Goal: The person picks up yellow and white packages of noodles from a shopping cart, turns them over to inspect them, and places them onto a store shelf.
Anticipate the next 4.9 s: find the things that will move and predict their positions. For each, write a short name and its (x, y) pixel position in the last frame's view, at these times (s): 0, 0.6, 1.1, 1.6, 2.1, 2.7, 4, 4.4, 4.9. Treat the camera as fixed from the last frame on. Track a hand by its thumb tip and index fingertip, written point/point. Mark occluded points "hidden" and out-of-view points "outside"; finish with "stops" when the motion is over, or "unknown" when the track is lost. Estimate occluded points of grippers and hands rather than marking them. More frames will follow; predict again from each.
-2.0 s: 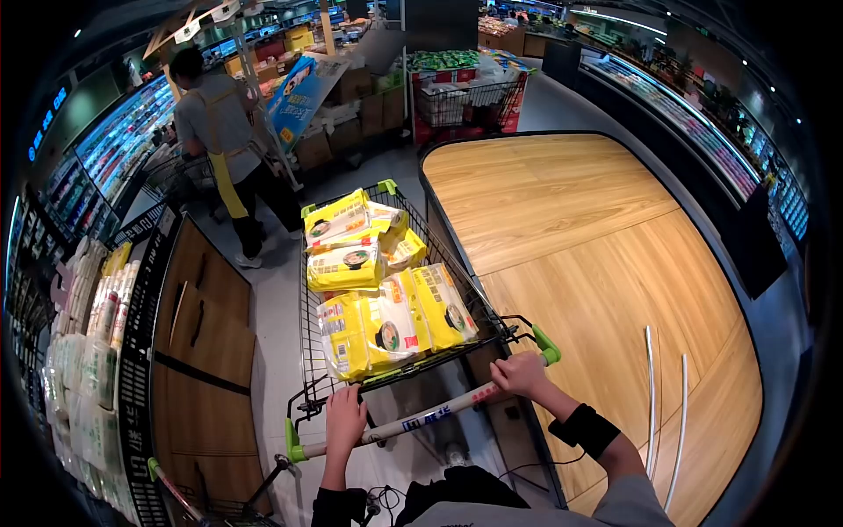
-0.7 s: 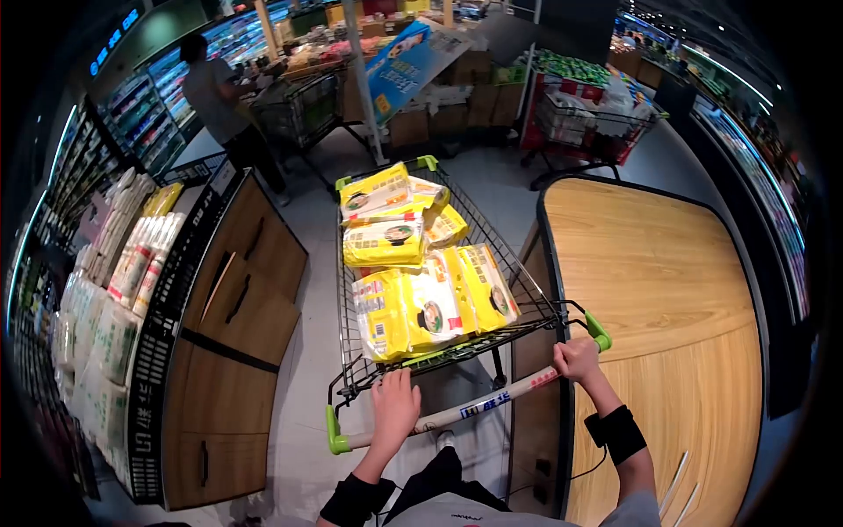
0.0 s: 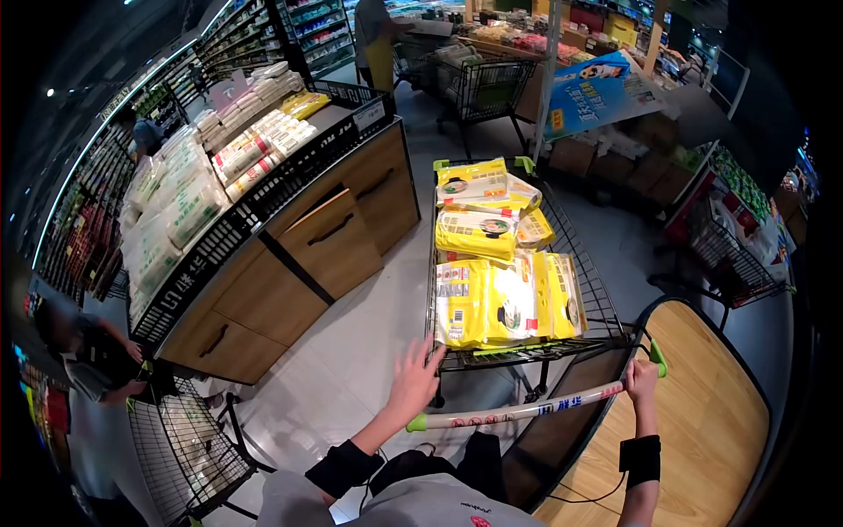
shopping cart with green corners: (507, 277) (521, 232) (504, 190) (509, 157) (507, 140) (497, 160) (491, 129) (479, 128) (463, 121)
left hand: (437, 379)/(439, 347) (476, 321)/(491, 306) (475, 251)/(478, 234) (490, 207)/(502, 202) (502, 178)/(512, 173) (472, 153)/(474, 148) (454, 137)/(451, 134) (450, 137)/(449, 134) (445, 136)/(446, 137)
right hand: (631, 361)/(634, 372) (643, 265)/(641, 281) (627, 220)/(648, 212) (613, 182)/(626, 169) (604, 156)/(609, 142) (577, 172)/(595, 160) (568, 151)/(583, 143) (564, 143)/(578, 138) (460, 87)/(464, 89)

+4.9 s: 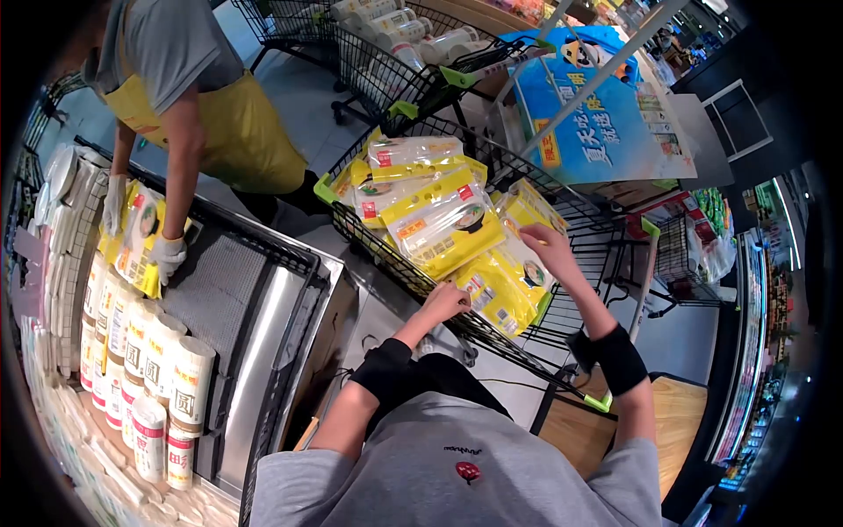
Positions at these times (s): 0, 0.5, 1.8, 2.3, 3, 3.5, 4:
yellow and white noodle package: (443, 224) (446, 235) (468, 232) (460, 233) (458, 233) (465, 212) (492, 222)
left hand: (468, 311)/(466, 306) (412, 242)/(401, 222) (433, 211)/(430, 205) (430, 213)/(429, 213) (422, 228)/(413, 218) (422, 218)/(420, 227) (440, 226)/(484, 230)
right hand: (523, 239)/(523, 232) (466, 185)/(473, 173) (525, 197)/(524, 208) (508, 197)/(505, 203) (496, 210)/(506, 198) (517, 204)/(514, 203) (586, 134)/(566, 157)

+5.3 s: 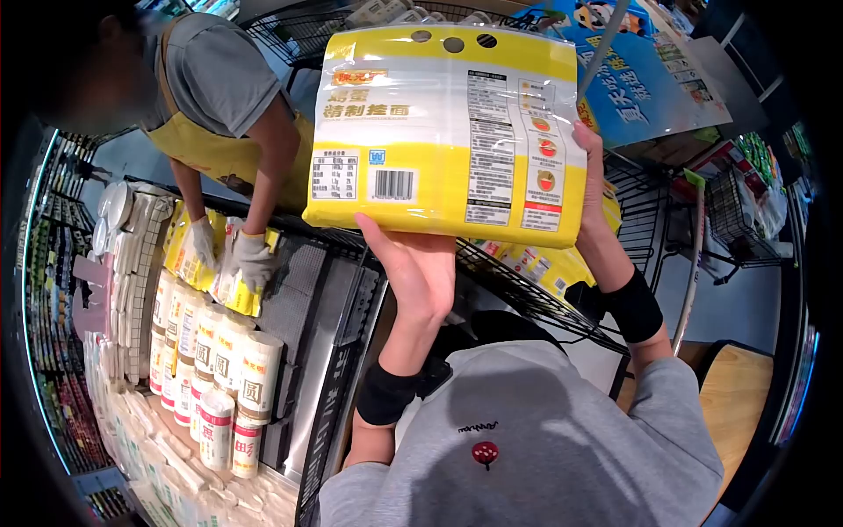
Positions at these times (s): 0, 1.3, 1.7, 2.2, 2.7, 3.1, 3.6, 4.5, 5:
yellow and white noodle package: (445, 138) (389, 171) (337, 202) (287, 247) (270, 258) (268, 241) (290, 304) (220, 322) (248, 296)
left hand: (353, 216)/(398, 169) (362, 269)/(346, 225) (327, 294)/(299, 256) (278, 332)/(261, 299) (268, 327)/(250, 302) (243, 306)/(263, 282) (269, 296)/(287, 267) (212, 344)/(214, 334) (240, 308)/(247, 310)
right hand: (580, 126)/(531, 121) (510, 108)/(460, 122) (454, 119)/(408, 139) (390, 156)/(355, 180) (352, 174)/(327, 197) (345, 201)/(328, 196) (259, 256)/(240, 252) (201, 289)/(198, 283) (235, 271)/(230, 267)

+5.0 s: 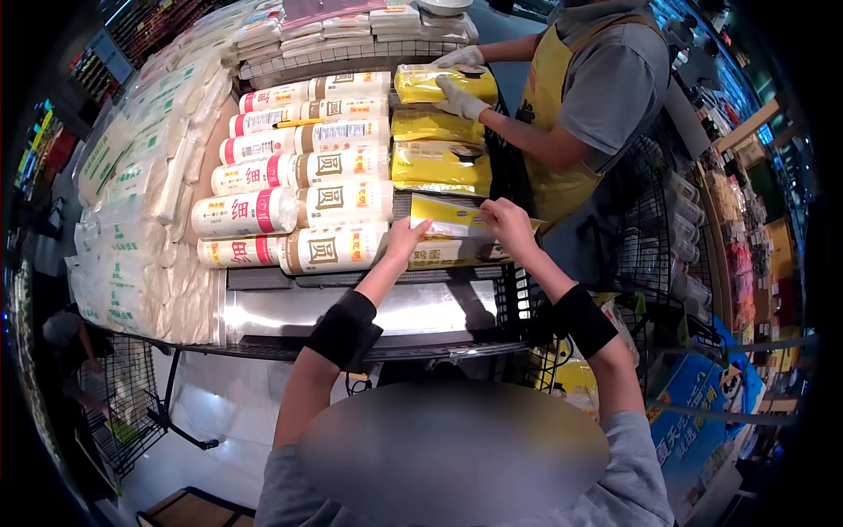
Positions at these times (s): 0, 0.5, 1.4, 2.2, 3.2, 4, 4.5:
yellow and white noodle package: (454, 232) (464, 234) (455, 248) (447, 235) (453, 232) (445, 204) (437, 190)
left hand: (431, 220)/(427, 225) (428, 223)/(405, 213) (421, 269)/(426, 234) (423, 213)/(391, 212) (436, 246)/(401, 209) (429, 199)/(403, 180) (423, 203)/(406, 175)
right hand: (485, 216)/(488, 208) (476, 266)/(467, 217) (502, 262)/(495, 221) (486, 253)/(487, 211) (486, 247)/(493, 205) (473, 224)/(487, 182) (470, 197)/(471, 185)

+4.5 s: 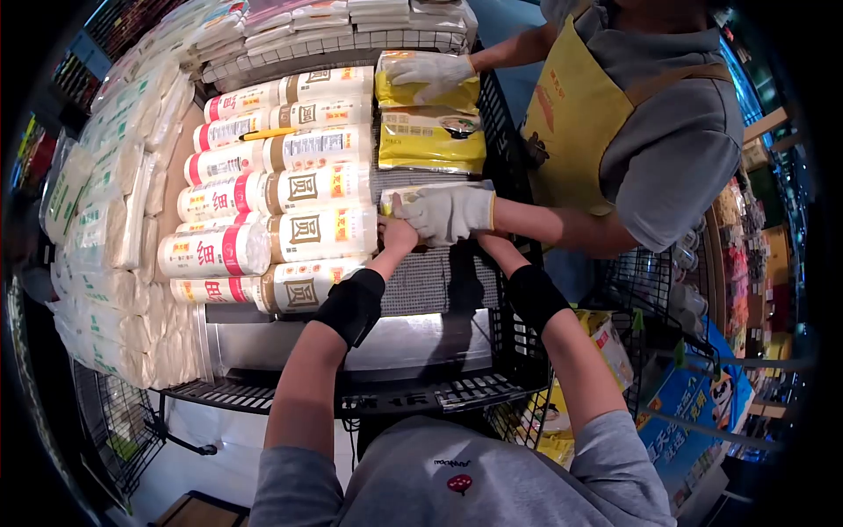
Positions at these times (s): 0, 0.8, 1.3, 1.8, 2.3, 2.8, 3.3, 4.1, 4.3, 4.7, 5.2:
yellow and white noodle package: (428, 211) (443, 181) stops
yellow and white noodle package: hidden hidden (586, 424) (565, 408) (562, 408) (592, 445) (593, 473) (592, 431) (593, 420) (481, 190) (440, 136)
left hand: (412, 226)/(392, 194) (483, 245)/(477, 223) (606, 402)/(608, 396) (574, 399)/(579, 381) (580, 413)/(585, 397) (618, 450)/(627, 441) (594, 525)/outside (591, 489)/(594, 494) (600, 467)/(609, 470) (605, 409)/(623, 399) (600, 406)/(613, 387)
right hand: (466, 224)/(467, 207) (467, 270)/(481, 261) (618, 418)/(611, 417) (593, 413)/(602, 408) (581, 430)/(593, 425) (612, 474)/(622, 479) outside/(587, 520) (636, 485)/(631, 466) (648, 470)/(640, 450) (693, 424)/(689, 392) (615, 377)/(607, 378)

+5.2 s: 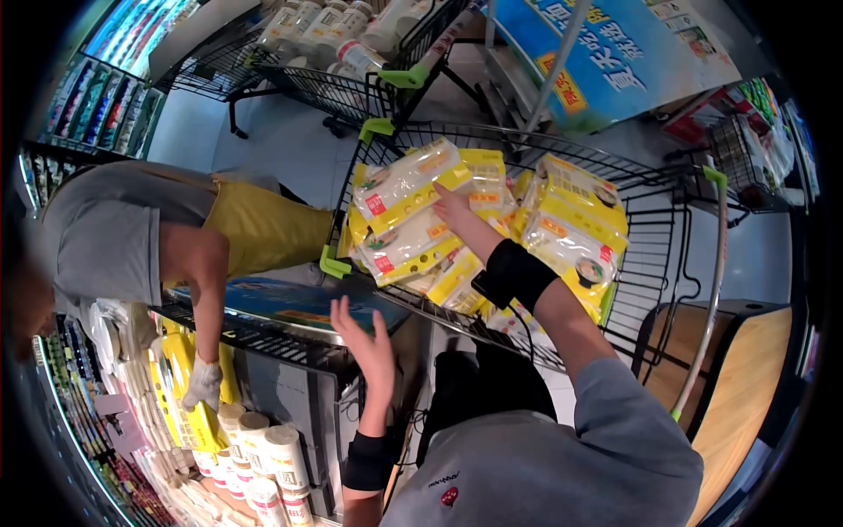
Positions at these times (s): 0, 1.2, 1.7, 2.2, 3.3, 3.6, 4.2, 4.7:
yellow and white noodle package: (411, 184) (404, 208) (381, 245) (290, 338) (296, 351) (280, 362) (253, 376) (241, 329)
left hand: (376, 314)/(346, 298) (336, 306)/(382, 245) (316, 361)/(372, 299) (262, 358)/(318, 295) (277, 385)/(281, 367) (273, 390)/(263, 374) (245, 402)/(239, 379) (240, 373)/(242, 344)
right hand: (431, 185)/(437, 192) (538, 65)/(480, 46) (473, 91)/(418, 77) (219, 425)/(235, 429) (306, 383)/(303, 354) (271, 398)/(274, 371) (247, 402)/(249, 382) (257, 386)/(256, 374)

